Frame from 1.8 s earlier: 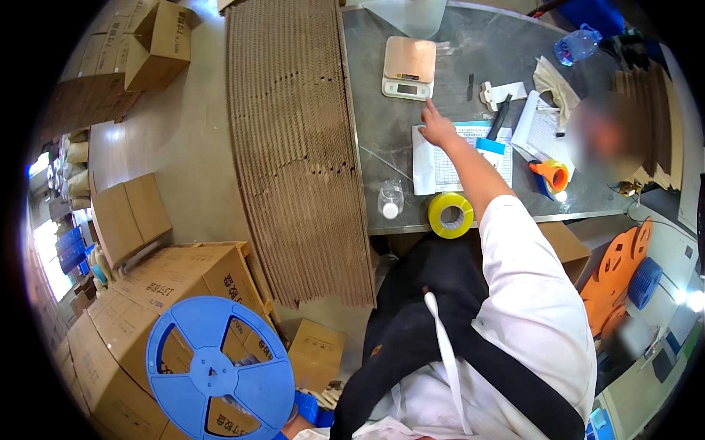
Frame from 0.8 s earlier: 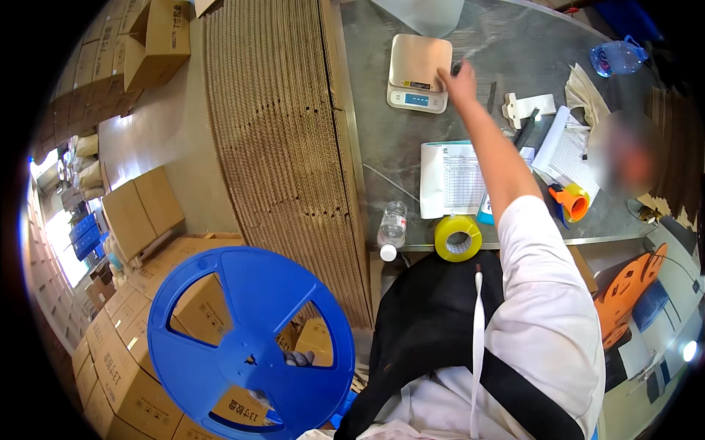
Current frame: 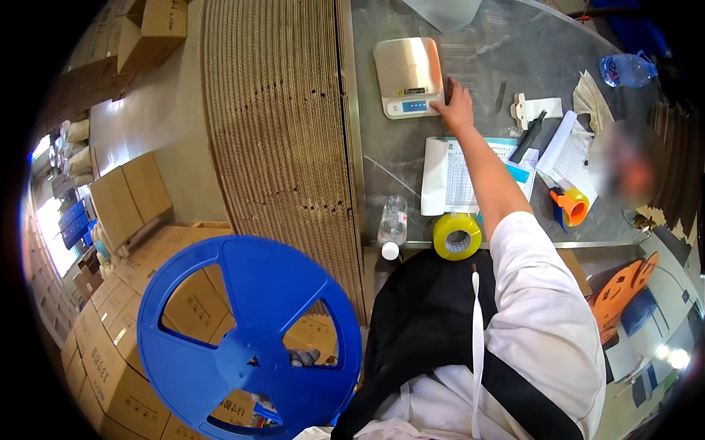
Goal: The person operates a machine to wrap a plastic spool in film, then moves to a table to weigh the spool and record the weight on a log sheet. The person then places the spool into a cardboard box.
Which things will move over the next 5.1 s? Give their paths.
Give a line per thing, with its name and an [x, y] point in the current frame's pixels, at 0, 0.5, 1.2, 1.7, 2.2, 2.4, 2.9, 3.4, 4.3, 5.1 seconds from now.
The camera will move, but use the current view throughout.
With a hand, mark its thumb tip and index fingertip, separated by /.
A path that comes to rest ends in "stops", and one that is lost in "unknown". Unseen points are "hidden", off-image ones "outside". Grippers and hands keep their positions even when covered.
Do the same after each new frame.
blue plastic spool: [250, 352] [291, 260] [474, 174] [504, 121] [435, 90] [431, 87] [428, 78] [419, 66] [422, 76] [421, 77]
log sheet pad with teal edge: [465, 176] [465, 176] [465, 176] [465, 176] [473, 183] [473, 183] [481, 185] stops
left hand: [312, 333]/[325, 325] [326, 294]/[348, 280] [443, 166]/[471, 171] [394, 154]/[389, 120] [441, 196]/[425, 167] [442, 177]/[439, 161] [413, 126]/[401, 122] [404, 131]/[392, 136] [399, 144]/[381, 138] [458, 196]/[438, 166]
right hand: [432, 104]/[452, 79] [460, 173]/[432, 165] [545, 212]/[535, 194] [556, 189]/[549, 170] [492, 136]/[490, 122] [485, 127]/[484, 113] [484, 119]/[483, 105] [480, 90]/[478, 81] [467, 123]/[468, 119] [526, 150]/[545, 138]

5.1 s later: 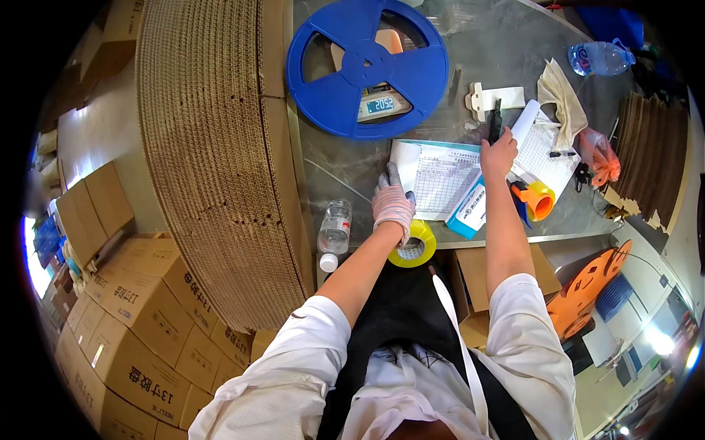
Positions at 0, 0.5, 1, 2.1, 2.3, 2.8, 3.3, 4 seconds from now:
black and clear pen: [562, 153] [562, 153] [562, 153] [562, 153] [555, 156] [452, 190] [453, 206] [446, 206]
left hand: [409, 195]/[387, 164] [403, 196]/[384, 164] [400, 194]/[380, 163] stops
right hand: [485, 142]/[507, 129] [488, 142]/[502, 130] [514, 122]/[539, 121] [552, 160]/[557, 153] [551, 157]/[557, 153] [464, 194]/[456, 185] [431, 192]/[440, 187] [430, 189]/[434, 190]

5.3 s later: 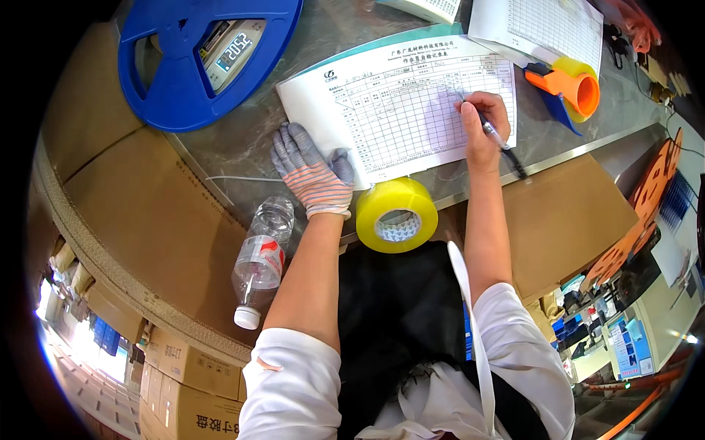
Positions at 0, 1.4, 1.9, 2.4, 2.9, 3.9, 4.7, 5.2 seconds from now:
black and clear pen: [492, 134] [494, 141] [491, 144] [498, 146] [495, 142] [536, 134] [537, 134] [504, 123]
right hand: [462, 105]/[468, 99] [460, 106]/[465, 111] [459, 106]/[465, 110] [465, 104]/[470, 109] [467, 103]/[473, 108] [507, 96]/[512, 103] [510, 96]/[515, 101] [498, 87]/[514, 84]

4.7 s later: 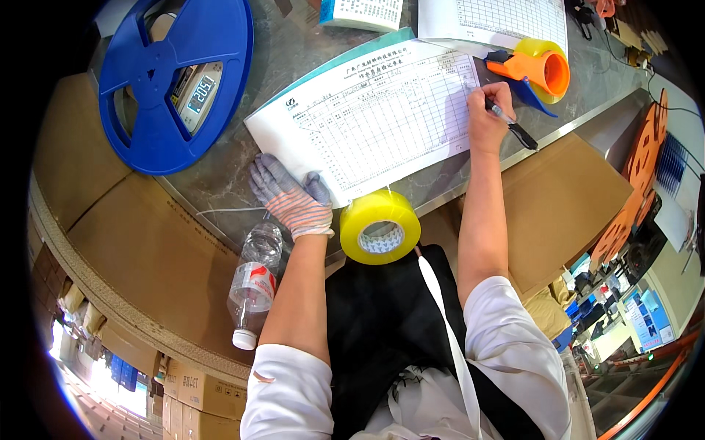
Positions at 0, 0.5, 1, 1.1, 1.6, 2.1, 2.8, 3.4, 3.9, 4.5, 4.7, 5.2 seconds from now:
blue plastic spool: [165, 75] [165, 75] [165, 75] [165, 75] [165, 75] [426, 318] [564, 344] [576, 316] [576, 305] [570, 238] [571, 214] [548, 199]
black and clear pen: [511, 123] [475, 118] [337, 102] [349, 96] stops
left hand: [314, 168]/[264, 153] [317, 175]/[268, 154] [326, 174]/[276, 153] [329, 173]/[279, 153] [330, 166]/[286, 147] [348, 240]/[328, 204] [360, 348]/[356, 335] [392, 358]/[384, 347] unknown
right hand: [477, 90]/[482, 95] [461, 83]/[478, 78] [349, 78]/[321, 56] [307, 84]/[271, 65] [232, 134]/[206, 139] [451, 405]/[436, 411] [591, 360]/[592, 355] [594, 334]/[594, 330] [598, 321]/[597, 318] [594, 252]/[588, 247] [593, 223]/[587, 216] [560, 240]/[571, 227]

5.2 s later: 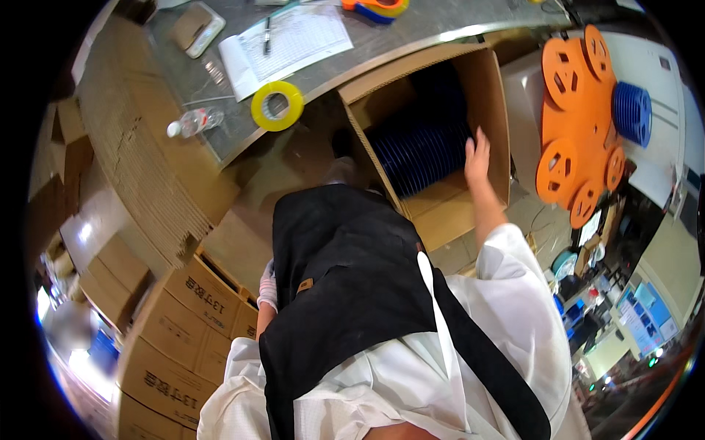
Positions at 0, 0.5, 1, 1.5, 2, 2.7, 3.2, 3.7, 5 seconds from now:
black and clear pen: [267, 36] [267, 36] [267, 36] [267, 36] [266, 32] [299, 198] [429, 227] [433, 242] [424, 281]
left hand: [280, 265]/[278, 256] [311, 281]/[310, 274] [260, 240]/[259, 233] [289, 218]/[290, 209] [295, 214]/[295, 206] [299, 219]/[298, 210] [316, 255]/[311, 244] [299, 285]/[299, 280] [363, 317]/[362, 310]
right hand: [468, 141]/[478, 129] [450, 177]/[451, 167] [303, 103]/[298, 88] [290, 46]/[281, 35] [287, 33]/[281, 29] [301, 207]/[305, 201] [430, 229]/[432, 221] [425, 247]/[429, 241] [427, 282]/[422, 275]

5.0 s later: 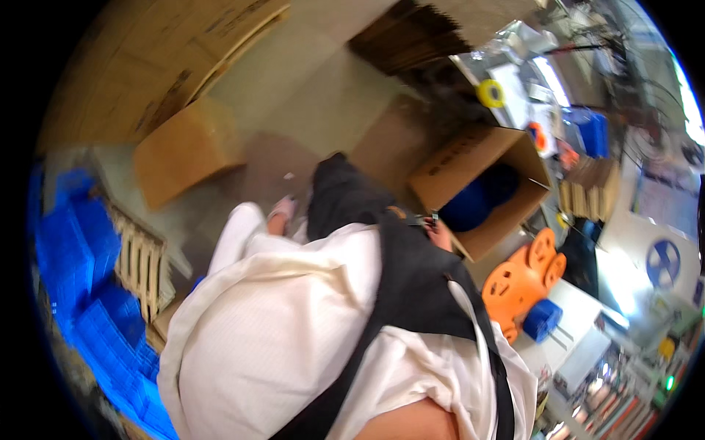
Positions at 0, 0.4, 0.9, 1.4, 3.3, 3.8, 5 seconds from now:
black and clear pen: [434, 221] [433, 242] [431, 267] hidden hidden [422, 101] [517, 103]
small white paper slip: hidden hidden hidden hidden hidden [426, 118] [529, 100]
left hand: [300, 201]/[299, 200] [309, 275]/[307, 274] [330, 198]/[328, 193] [362, 178]/[359, 171] [377, 103]/[375, 108] [383, 143]/[380, 141] [516, 85]/[521, 80]
right hand: [426, 228]/[426, 221] [424, 288]/[425, 284] [423, 270]/[425, 263] [396, 299]/[396, 297] [419, 75]/[420, 74] [421, 106]/[423, 108] [516, 96]/[513, 96]

